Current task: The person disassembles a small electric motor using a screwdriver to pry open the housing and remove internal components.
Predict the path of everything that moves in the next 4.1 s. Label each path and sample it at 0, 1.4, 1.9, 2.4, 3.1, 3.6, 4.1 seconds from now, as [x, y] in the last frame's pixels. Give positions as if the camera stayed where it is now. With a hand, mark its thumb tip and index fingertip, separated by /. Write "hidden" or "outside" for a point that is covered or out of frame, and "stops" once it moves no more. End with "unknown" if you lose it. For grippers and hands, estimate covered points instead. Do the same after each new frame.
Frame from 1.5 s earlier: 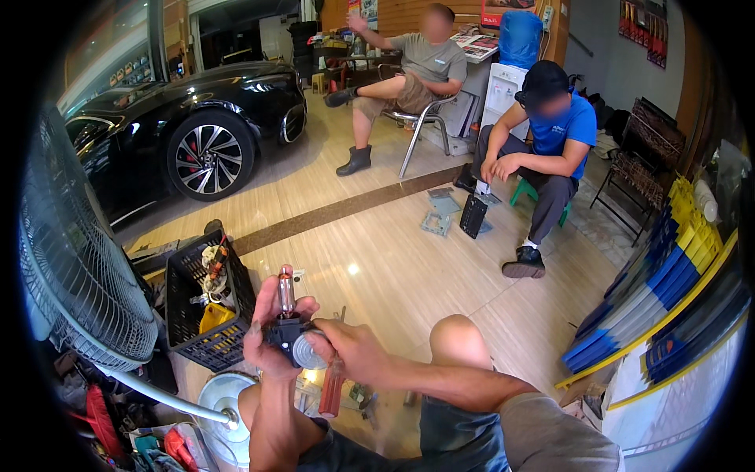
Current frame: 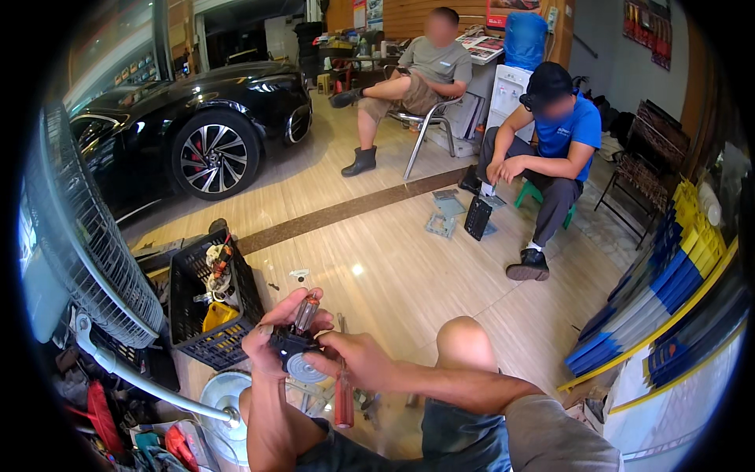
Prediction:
small motor with black gear housing: [296, 341] [329, 321] [337, 317] [336, 324] [333, 324] [334, 322] [339, 321]
red-handled screwdriver: [343, 382] [346, 346] [351, 339] [350, 344] [345, 346] [347, 346] [351, 346]
left hand: [264, 330]/[302, 287] [308, 296]/[328, 290] [320, 297]/[337, 290] [320, 301]/[338, 309] [321, 306]/[332, 308] [319, 307]/[333, 307] [325, 307]/[340, 306]
right hand: [311, 361]/[320, 347] [339, 332]/[355, 318] [344, 328]/[360, 315] [350, 333]/[355, 317] [344, 331]/[352, 315] [342, 330]/[354, 316] [347, 333]/[358, 317]

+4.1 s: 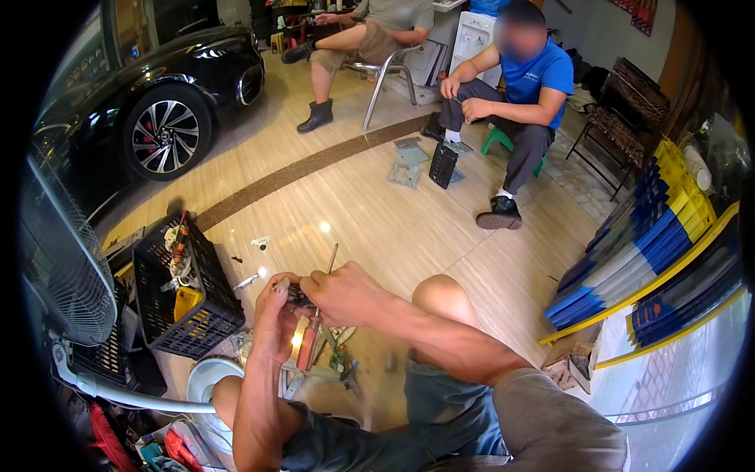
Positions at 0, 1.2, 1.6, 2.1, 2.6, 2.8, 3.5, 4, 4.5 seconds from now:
small motor with black gear housing: [297, 295] [282, 286] [287, 289] [281, 287] [268, 285] [267, 289] [276, 291] stops
red-handled screwdriver: [315, 321] [326, 305] [382, 268] [370, 313] [370, 306] [358, 329] [346, 354] [336, 360] [324, 356]
left hand: [278, 284]/[296, 279] [241, 272]/[273, 271] [224, 282]/[275, 263] [227, 290]/[272, 252] [209, 300]/[253, 254] [210, 310]/[254, 254] [239, 316]/[266, 257] [258, 312]/[271, 259] [252, 312]/[268, 265]
right hand: [308, 306]/[318, 287] [307, 292]/[313, 276] [345, 233]/[324, 264] [307, 297]/[298, 280] [299, 313]/[292, 288] [289, 328]/[283, 306] [294, 330]/[295, 315] [296, 327]/[294, 316] [292, 327]/[290, 309]

